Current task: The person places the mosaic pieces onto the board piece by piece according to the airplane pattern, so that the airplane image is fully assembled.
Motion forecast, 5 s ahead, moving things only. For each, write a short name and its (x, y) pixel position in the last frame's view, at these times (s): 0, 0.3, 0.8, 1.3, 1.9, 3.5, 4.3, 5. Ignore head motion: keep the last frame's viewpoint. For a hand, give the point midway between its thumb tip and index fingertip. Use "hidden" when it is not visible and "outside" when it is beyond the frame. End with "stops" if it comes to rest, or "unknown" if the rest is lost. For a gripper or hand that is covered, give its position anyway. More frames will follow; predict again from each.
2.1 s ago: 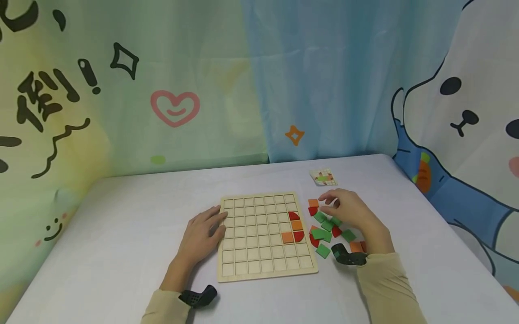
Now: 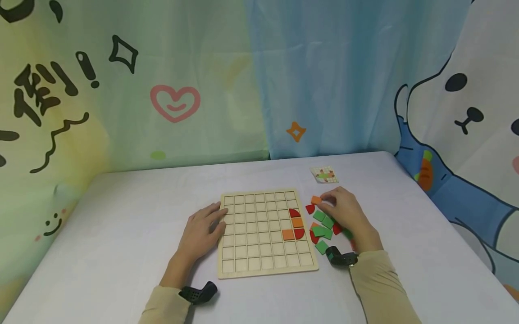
orange square tile: (315, 200) (315, 200) (301, 208) (289, 219) (286, 222) stops
right hand: (324, 201) (323, 201) (309, 208) (296, 218) (294, 221) (294, 222) (294, 222) (315, 220)

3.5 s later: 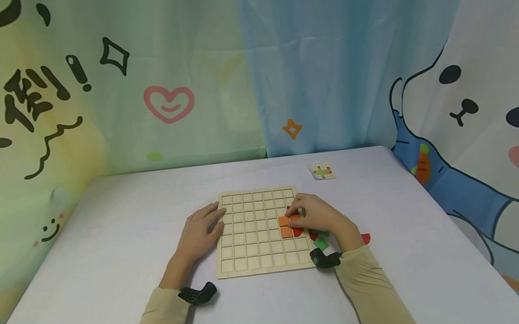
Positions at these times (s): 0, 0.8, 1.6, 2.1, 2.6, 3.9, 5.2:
green square tile: (317, 229) (317, 229) (317, 229) (316, 224) (315, 218) stops
right hand: (292, 220) (292, 220) (313, 217) (318, 223) (318, 218) stops

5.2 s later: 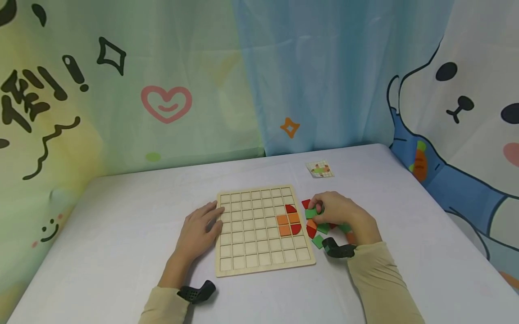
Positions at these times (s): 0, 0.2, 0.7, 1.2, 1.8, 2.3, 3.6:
green square tile: (311, 213) (311, 212) (308, 210) (299, 210) (286, 212) (279, 217) (271, 220)
right hand: (317, 215) (317, 213) (313, 211) (305, 211) (292, 214) (285, 216) (279, 219)

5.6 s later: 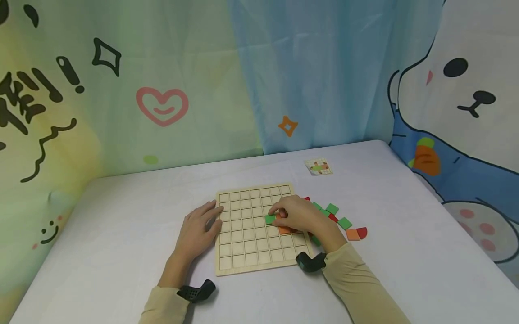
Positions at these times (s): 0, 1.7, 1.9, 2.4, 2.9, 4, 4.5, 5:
right hand: (277, 218) (281, 211) (293, 204) (325, 199) (334, 207) stops

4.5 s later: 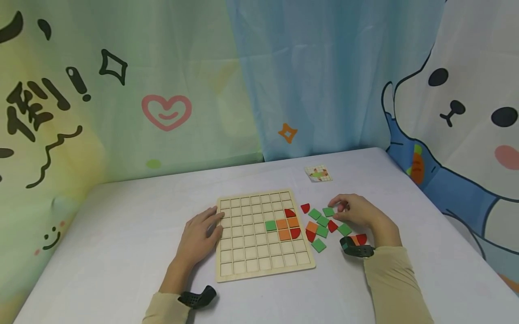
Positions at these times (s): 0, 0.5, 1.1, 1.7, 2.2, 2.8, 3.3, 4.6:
green square tile: (328, 212) (328, 211) (326, 210) (321, 207) (304, 208) (284, 222) (276, 233) (274, 236)
right hand: (335, 211) (335, 211) (333, 209) (327, 206) (313, 207) (292, 221) (284, 229) (283, 234)

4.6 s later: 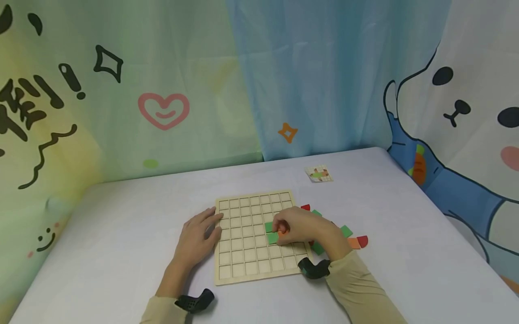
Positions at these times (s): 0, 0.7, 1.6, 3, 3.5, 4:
right hand: (283, 236) (282, 236) (282, 236) (307, 218) (330, 216) (326, 221)

